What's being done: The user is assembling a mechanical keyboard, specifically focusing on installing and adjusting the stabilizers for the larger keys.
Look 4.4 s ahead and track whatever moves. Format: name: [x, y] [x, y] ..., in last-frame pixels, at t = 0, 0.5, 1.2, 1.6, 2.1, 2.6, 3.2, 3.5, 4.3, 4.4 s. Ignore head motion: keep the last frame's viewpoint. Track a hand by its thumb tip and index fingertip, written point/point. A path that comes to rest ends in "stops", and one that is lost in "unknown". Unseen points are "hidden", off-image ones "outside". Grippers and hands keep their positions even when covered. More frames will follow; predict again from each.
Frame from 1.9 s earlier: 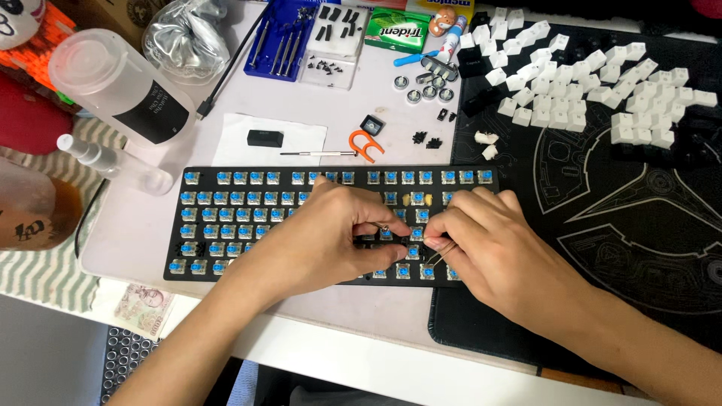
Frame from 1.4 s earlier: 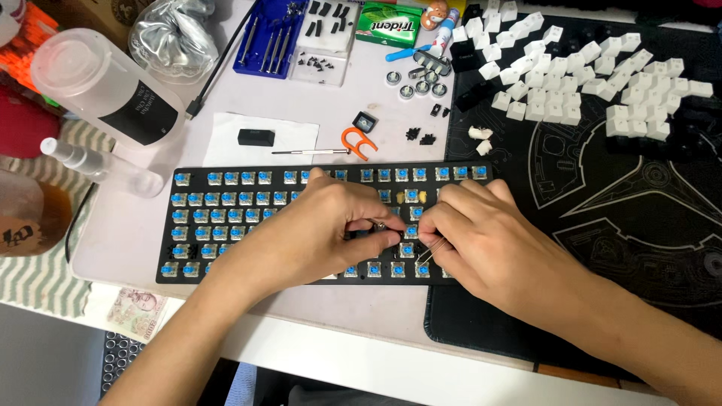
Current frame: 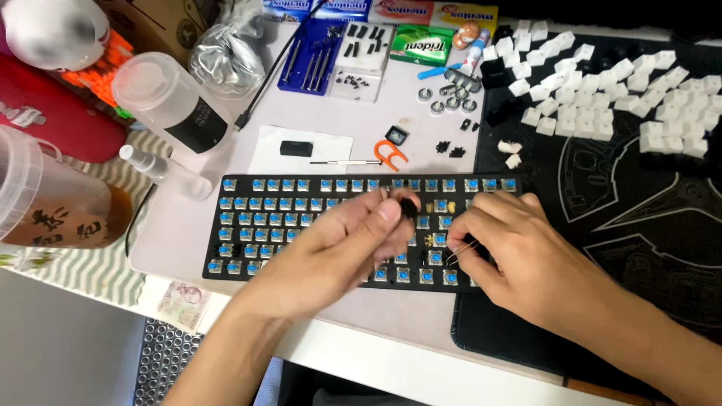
thin metal tweezers: [460, 251] [459, 253] [459, 270] [457, 269] [457, 270] [457, 267] [457, 268] [455, 268] [450, 272] [450, 272]
small metal precision screwdriver: [386, 193] [391, 205] [440, 226] [443, 231] [446, 238] [446, 254] [417, 254] [415, 258] [412, 266] [405, 261]
small black stabilizer piece: [408, 208] [417, 214] [451, 232] [448, 242] [448, 237] [454, 243] [431, 234] [441, 232] hidden hidden
left hand: [392, 211]/[425, 212] [403, 219]/[422, 208] [442, 238]/[449, 222] [442, 247]/[439, 247] [441, 243]/[435, 245] [448, 247]/[446, 241] [430, 238]/[416, 241] [429, 242]/[437, 225] [426, 245]/[444, 230] [434, 245]/[450, 237]
right hand: [459, 247]/[458, 251] [457, 249]/[457, 252] [458, 250]/[473, 258] [472, 243]/[481, 264] [464, 244]/[476, 264] [473, 243]/[477, 264] [452, 245]/[469, 261] [465, 246]/[469, 262] [484, 246]/[470, 265] [484, 242]/[472, 267]

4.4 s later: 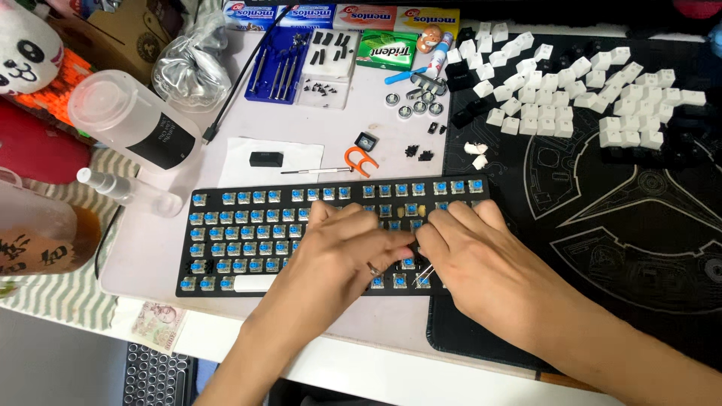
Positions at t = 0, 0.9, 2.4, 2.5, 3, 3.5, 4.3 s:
small metal precision screwdriver: [373, 270] [377, 244] [383, 224] [384, 223] [379, 228] [364, 238] [366, 241]
left hand: [401, 252]/[416, 243] [384, 247]/[380, 246] [407, 251]/[390, 250] [406, 249]/[395, 249] [406, 246]/[382, 258] [391, 263]/[401, 252] [394, 266]/[403, 249]
right hand: [454, 243]/[444, 269] [438, 253]/[432, 255] [441, 251]/[433, 256] [434, 252]/[434, 256] [434, 249]/[437, 257] [428, 247]/[431, 255] [422, 246]/[423, 252]

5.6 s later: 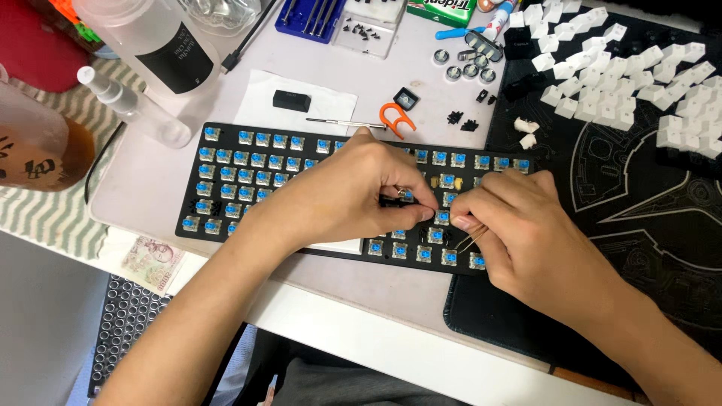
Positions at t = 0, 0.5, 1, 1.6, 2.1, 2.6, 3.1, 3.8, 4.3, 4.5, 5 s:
thin metal tweezers: [466, 241] [461, 237] [456, 225] [456, 223] [458, 222] [459, 230] stops
small metal precision screwdriver: [400, 195] [431, 179] [439, 156] [341, 135] [375, 229] [395, 222] [400, 226] [409, 215] [419, 198] [421, 195] [417, 191]
left hand: [429, 221]/[431, 222] [422, 206]/[420, 214] [426, 203]/[441, 208] [350, 148]/[394, 178] [405, 237]/[424, 200] [414, 238]/[421, 209] [416, 238]/[423, 217] [422, 228]/[430, 214] [436, 216]/[436, 200] [436, 213]/[435, 198] [436, 207]/[431, 191]

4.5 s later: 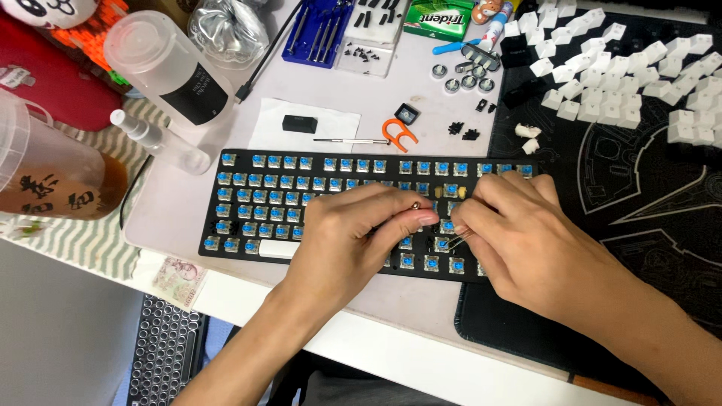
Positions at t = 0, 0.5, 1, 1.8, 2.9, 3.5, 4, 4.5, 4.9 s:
small metal precision screwdriver: [415, 205] [412, 202] [401, 195] [394, 226] [390, 226] [400, 234] [401, 225] [409, 218] [417, 220]
left hand: [430, 222]/[430, 208] [431, 217]/[426, 201] [417, 204]/[416, 196] [398, 244]/[378, 223] [403, 242]/[389, 218] [394, 240]/[395, 227] [410, 235]/[394, 220] [418, 237]/[402, 215] [426, 239]/[408, 218]

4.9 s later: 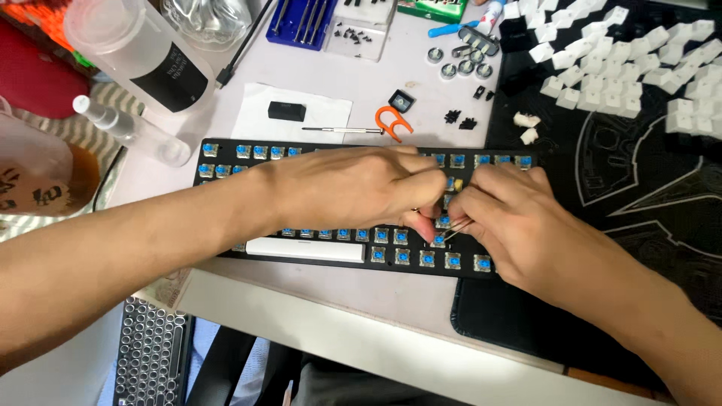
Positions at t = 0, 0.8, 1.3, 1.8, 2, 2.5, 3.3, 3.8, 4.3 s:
thin metal tweezers: [455, 230] [451, 223] [494, 201] [465, 213] [461, 215] [458, 215] hidden hidden hidden
left hand: [425, 230]/[406, 208] [416, 229]/[400, 207] [419, 232]/[398, 208] [424, 233]/[399, 207] [415, 227]/[397, 206] [416, 227]/[402, 208] [400, 220]/[392, 210] [403, 225]/[396, 208] [403, 229]/[396, 205]
right hand: [465, 219]/[461, 229] [466, 218]/[462, 224] [529, 194]/[504, 199] [486, 190]/[485, 206] [479, 195]/[477, 208] [471, 197]/[477, 208] [478, 176]/[477, 186] [493, 187]/[472, 188] [467, 210]/[493, 216]

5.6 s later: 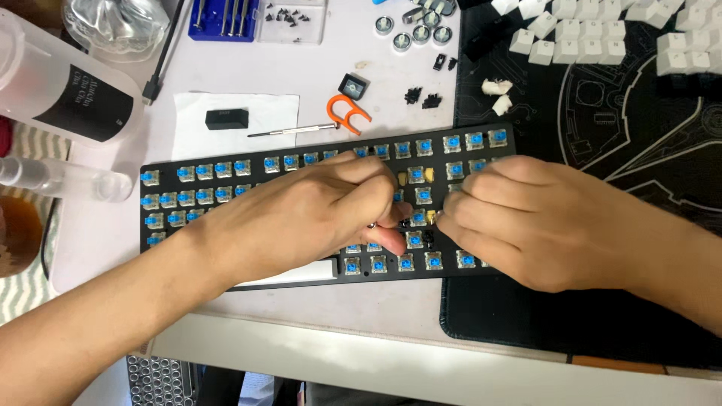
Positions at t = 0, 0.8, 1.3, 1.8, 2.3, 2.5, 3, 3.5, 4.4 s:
thin metal tweezers: hidden hidden [442, 220] [438, 216] [439, 205] [441, 204] [448, 202] [455, 199] [420, 197]
small metal precision screwdriver: [371, 226] [375, 221] [376, 223] [375, 224] [372, 226] [374, 227] [369, 233] [364, 232] [356, 230]
left hand: [381, 200]/[364, 238] [384, 232]/[368, 221] [391, 238]/[367, 222] [387, 234]/[367, 217] [382, 227]/[365, 214] [383, 227]/[364, 214] [376, 229]/[362, 218] [382, 229]/[377, 217] [370, 198]/[379, 238]
right hand: [462, 227]/[450, 216] [450, 211]/[454, 210] [491, 213]/[457, 216] [460, 196]/[458, 213] [436, 206]/[453, 211] [446, 204]/[491, 224] [425, 208]/[473, 212] [471, 200]/[466, 206] [435, 190]/[463, 206]

